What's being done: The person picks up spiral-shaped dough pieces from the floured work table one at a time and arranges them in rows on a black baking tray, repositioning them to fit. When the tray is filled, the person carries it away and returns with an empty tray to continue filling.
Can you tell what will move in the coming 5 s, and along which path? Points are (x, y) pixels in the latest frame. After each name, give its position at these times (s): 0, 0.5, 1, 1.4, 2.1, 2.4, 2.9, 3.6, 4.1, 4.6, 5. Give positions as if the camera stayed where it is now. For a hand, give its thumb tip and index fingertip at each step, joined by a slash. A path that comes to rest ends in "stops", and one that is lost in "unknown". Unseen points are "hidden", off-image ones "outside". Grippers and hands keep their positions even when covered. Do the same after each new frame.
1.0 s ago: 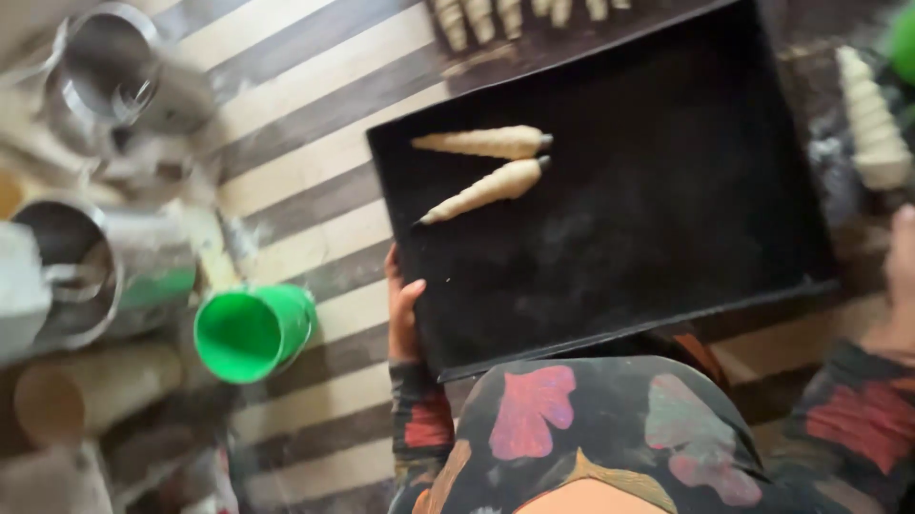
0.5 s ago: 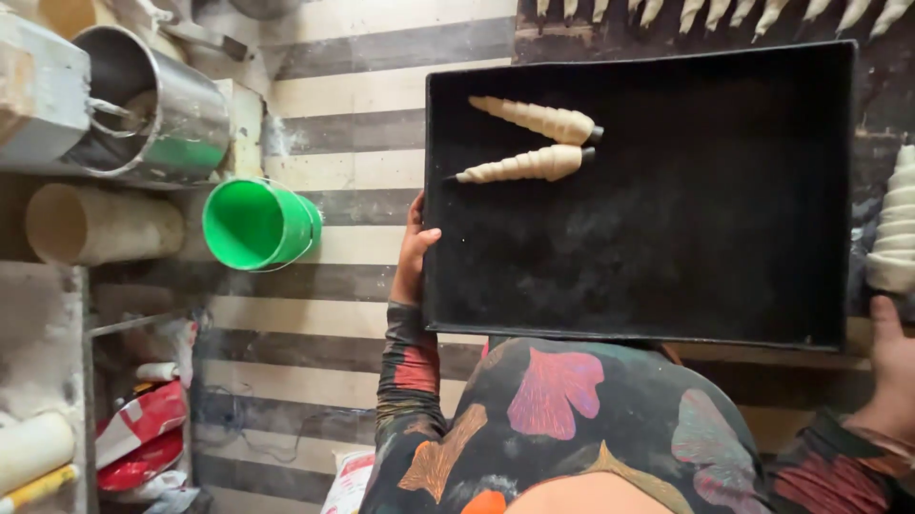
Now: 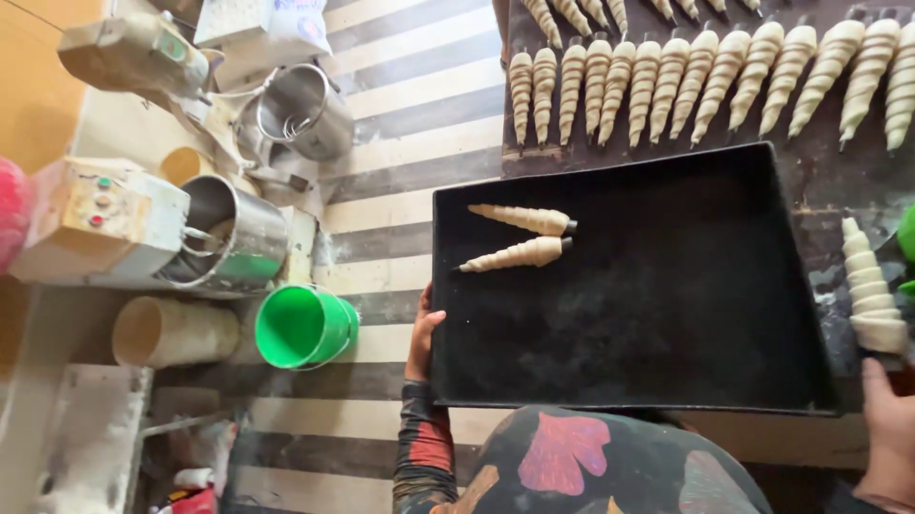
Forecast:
black baking tray: (622, 283) (617, 257) (611, 266) (600, 277) (603, 301) (603, 312) (585, 304) (567, 303) (611, 296) (634, 299) (636, 289)
spiral dough cone on metal mold: (871, 290) (804, 299) (717, 311) (527, 303) (560, 309) (556, 309) (558, 314) (555, 322) (550, 313) (550, 311) (548, 301)
left hand: (440, 314)/(439, 279) (432, 297)/(430, 258) (427, 326)/(419, 282) (422, 335)/(415, 291) (436, 330)/(434, 287) (446, 324)/(450, 283) (438, 323)/(440, 282) (426, 325)/(425, 282) (444, 308)/(447, 276) (450, 302)/(455, 265) (458, 287)/(453, 252)

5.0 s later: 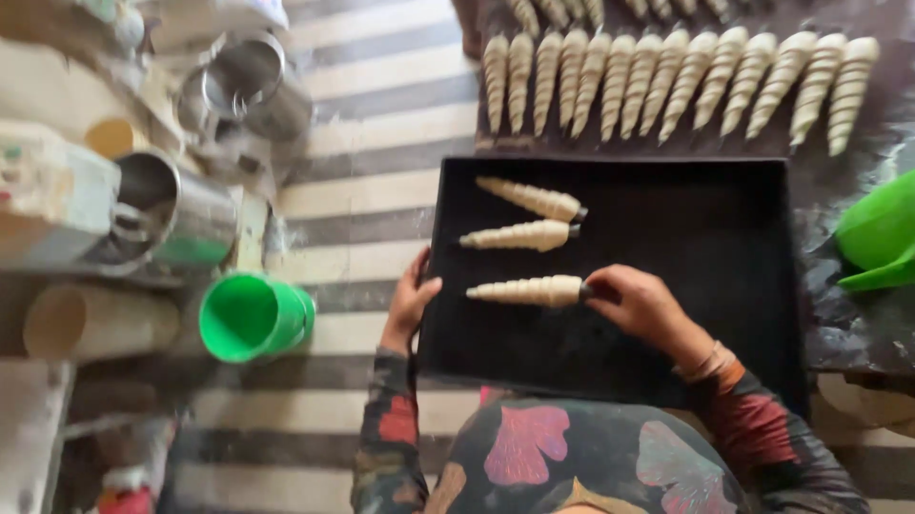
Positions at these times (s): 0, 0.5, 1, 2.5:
spiral dough cone on metal mold: (529, 291) (522, 277) (514, 276) (510, 286)
spiral dough cone on metal mold: (532, 198) (532, 198) (532, 198) (513, 184)
left hand: (438, 281)/(432, 245) (449, 242)/(453, 220) (453, 182)/(464, 162) (448, 169)/(446, 173)
right hand: (590, 301)/(588, 284) (581, 283)/(577, 264) (573, 288)/(569, 262) (573, 196)/(579, 177)

